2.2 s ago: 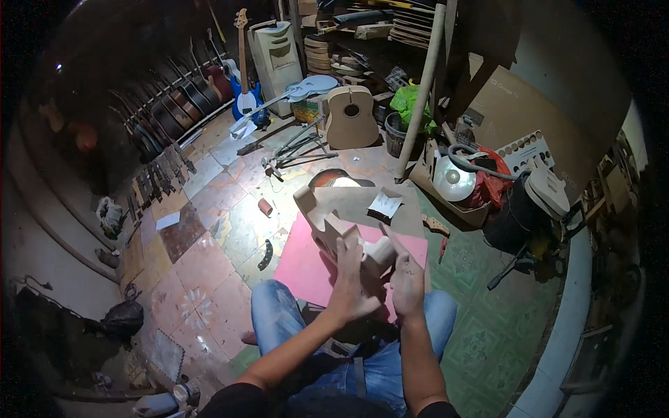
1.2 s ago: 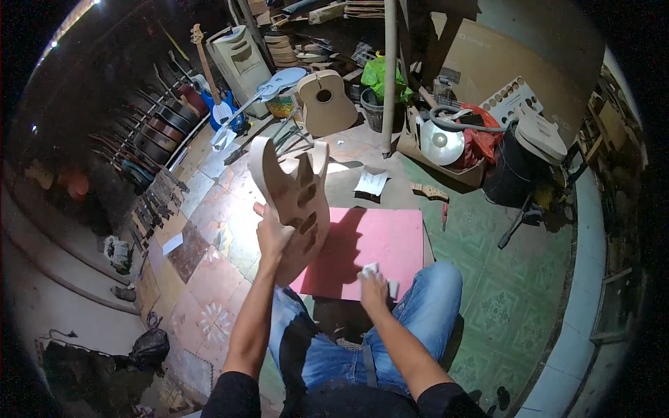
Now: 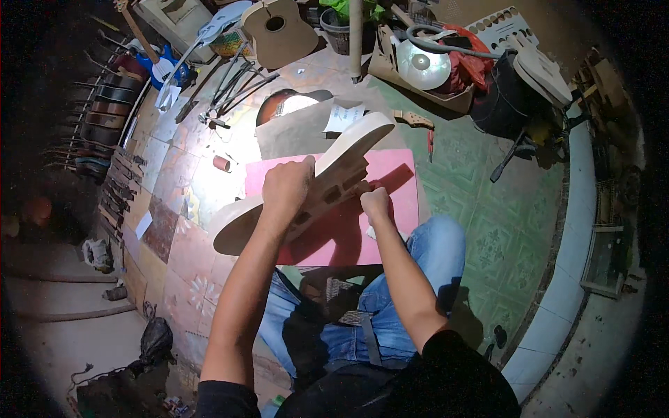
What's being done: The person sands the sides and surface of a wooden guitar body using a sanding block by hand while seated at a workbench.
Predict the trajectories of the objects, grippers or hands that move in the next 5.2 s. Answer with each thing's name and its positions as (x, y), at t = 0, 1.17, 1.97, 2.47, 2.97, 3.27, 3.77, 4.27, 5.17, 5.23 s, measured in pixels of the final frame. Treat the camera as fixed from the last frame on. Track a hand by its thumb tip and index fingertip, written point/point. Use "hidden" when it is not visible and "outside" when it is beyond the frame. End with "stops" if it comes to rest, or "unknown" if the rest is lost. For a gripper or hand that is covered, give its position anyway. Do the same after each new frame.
unfinished wooden electric guitar body: (311, 191) (300, 192) (309, 188) (313, 191) (318, 189) (325, 188) (316, 189) stops
flat sanding stick: (363, 188) (363, 200) (345, 190) (359, 190) (371, 189) (375, 190) (359, 192) (352, 196) (357, 192) (365, 192)
right hand: (367, 195)/(367, 192) (360, 191)/(363, 192) (354, 202)/(349, 204) (360, 201)/(362, 205) (367, 202)/(368, 205) (366, 203)/(368, 207) (363, 205)/(363, 207) (359, 207)/(360, 209) (361, 205)/(361, 208) (364, 205)/(365, 208)

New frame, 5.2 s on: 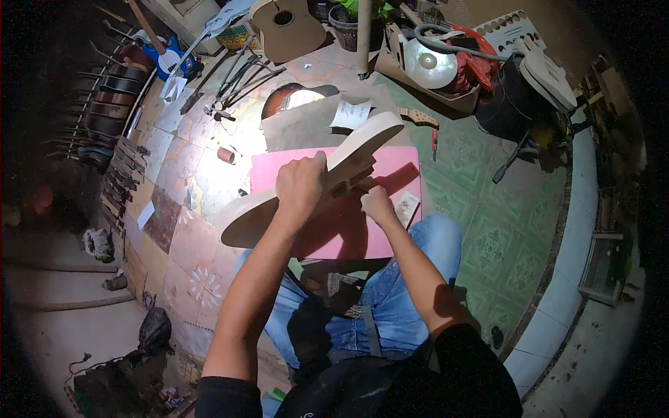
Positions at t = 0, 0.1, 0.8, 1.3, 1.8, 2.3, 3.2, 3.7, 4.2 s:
unfinished wooden electric guitar body: (324, 180) (327, 178) (324, 180) (310, 178) (309, 178) (319, 208) (311, 187) stops
flat sanding stick: (364, 187) (372, 187) (358, 192) (387, 167) (349, 160) (373, 148) (363, 133) (337, 144) (364, 122)
left hand: (318, 169)/(317, 165) (321, 169)/(319, 164) (318, 172)/(315, 167) (299, 169)/(296, 158) (300, 206)/(295, 189) (252, 205)/(247, 211) (228, 164)/(225, 169) (229, 159)/(225, 164) (231, 165)/(227, 171)
right hand: (368, 200)/(367, 203) (370, 199)/(371, 202) (362, 202)/(361, 207) (387, 179)/(393, 177) (362, 181)/(350, 144) (381, 176)/(362, 147) (378, 159)/(349, 126) (358, 163)/(341, 125) (372, 147)/(356, 112)

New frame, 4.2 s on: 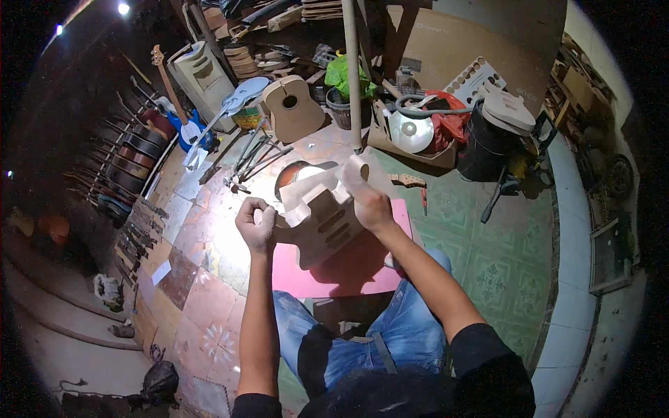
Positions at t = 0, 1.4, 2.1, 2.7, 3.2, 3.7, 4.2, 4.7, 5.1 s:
unfinished wooden electric guitar body: (322, 222) (335, 235) (341, 233) (341, 229) (340, 223) (338, 225) (345, 221) (322, 226) (322, 224)
flat sanding stick: (353, 179) (317, 250) (304, 244) (303, 242) (322, 231) (295, 241) (318, 231) (370, 279) (358, 287)
left hand: (268, 208)/(265, 211) (292, 245)/(293, 237) (286, 234)/(289, 233) (278, 229)/(282, 229) (276, 226)/(281, 225) (270, 226)/(276, 224) (272, 226)/(280, 226) (292, 230)/(242, 220) (271, 228)/(237, 216)
right hand: (361, 196)/(347, 172) (335, 262)/(314, 236) (318, 276)/(305, 237) (309, 274)/(303, 235) (337, 261)/(318, 239) (303, 266)/(289, 235) (335, 254)/(313, 232) (372, 298)/(366, 277) (363, 305)/(358, 286)

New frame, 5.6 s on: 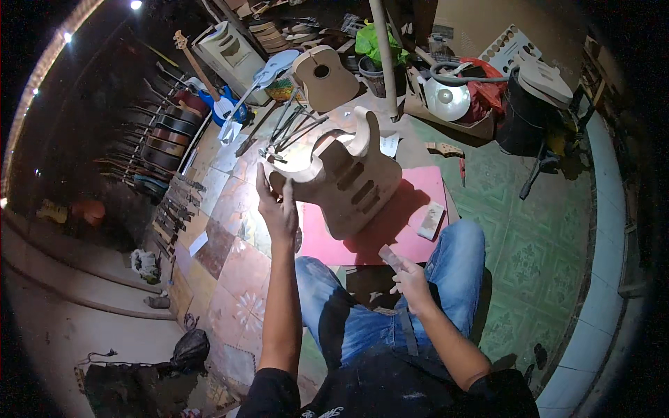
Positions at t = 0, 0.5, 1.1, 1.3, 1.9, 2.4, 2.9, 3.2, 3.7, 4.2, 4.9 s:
unfinished wooden electric guitar body: (345, 182) (342, 176) (342, 177) (344, 177) (356, 184) (364, 181) (364, 183) (366, 185) (365, 180) stops
flat sanding stick: (391, 258) (396, 262) (396, 262) (393, 259) (321, 199) (347, 207) (344, 209) (347, 210) (336, 204) (347, 201) (351, 195)
left hand: (289, 182)/(257, 165) (293, 177)/(250, 154) (271, 163)/(249, 157) (262, 164)/(251, 161) (292, 191)/(304, 195) (303, 200)/(312, 201) (301, 201)/(310, 203) (307, 205)/(310, 200) (314, 201)/(332, 204) (315, 202)/(332, 207) (339, 202)/(323, 202)
right hand: (395, 277)/(389, 258) (400, 275)/(394, 262) (402, 272)/(394, 262) (398, 273)/(392, 260) (334, 227)/(321, 190) (357, 226)/(344, 195) (360, 227)/(336, 193) (363, 231)/(338, 198) (357, 229)/(334, 199) (361, 227)/(343, 192) (362, 222)/(346, 196)

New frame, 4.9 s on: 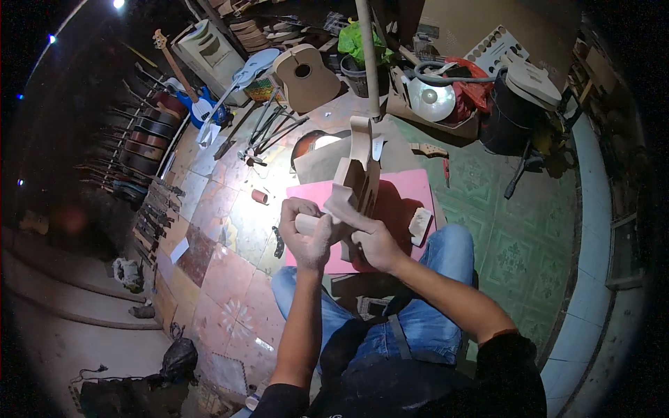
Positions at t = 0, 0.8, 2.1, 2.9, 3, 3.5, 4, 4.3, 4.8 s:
unfinished wooden electric guitar body: (353, 190) (353, 190) (319, 190) (320, 191) (317, 192) (337, 193) (355, 203) (373, 197) (383, 217)
flat sanding stick: (339, 207) (337, 212) (379, 262) (374, 269) (372, 269) (388, 263) (401, 234) (399, 227) (444, 232)
left hand: (327, 216)/(309, 216) (301, 220)/(302, 217) (264, 199)/(224, 187) (259, 202)/(230, 187) (253, 201)/(229, 185) (293, 212)/(288, 191) (351, 246)/(338, 213) (384, 248)/(357, 212) (419, 271)/(405, 231)
right hand: (350, 234)/(333, 208) (355, 232)/(329, 200) (388, 270)/(377, 259) (383, 278)/(373, 273) (384, 279)/(373, 273) (389, 273)/(383, 270) (401, 254)/(398, 232) (393, 250)/(386, 233) (427, 252)/(442, 228)

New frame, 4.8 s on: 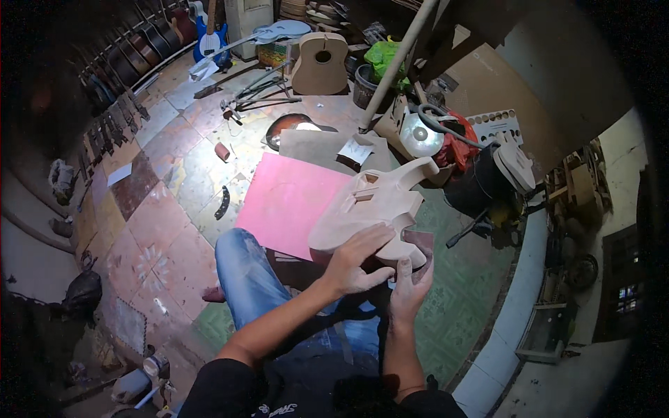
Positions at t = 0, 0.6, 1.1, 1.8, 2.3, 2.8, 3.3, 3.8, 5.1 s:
unfinished wooden electric guitar body: (371, 212) (369, 219) (377, 232) (376, 242) (375, 239) (371, 237) (360, 233) (365, 230) (369, 229)
flat sanding stick: (420, 245) (414, 250) (373, 255) (361, 287) (359, 294) (357, 278) (358, 260) (354, 253) (355, 264)
left hand: (387, 271)/(389, 231) (394, 275)/(372, 250) (382, 292)/(374, 286) (374, 311)/(367, 316) (366, 307)/(360, 312) (343, 301)/(335, 289) (323, 291)/(325, 273) (320, 283)/(324, 265) (313, 272)/(318, 251)
right hand: (403, 256)/(418, 241) (408, 269)/(395, 255) (371, 282)/(368, 255) (373, 292)/(361, 277) (368, 304)/(356, 285) (364, 300)/(358, 273) (367, 290)/(358, 261) (359, 286)/(351, 257) (361, 284)/(351, 261)

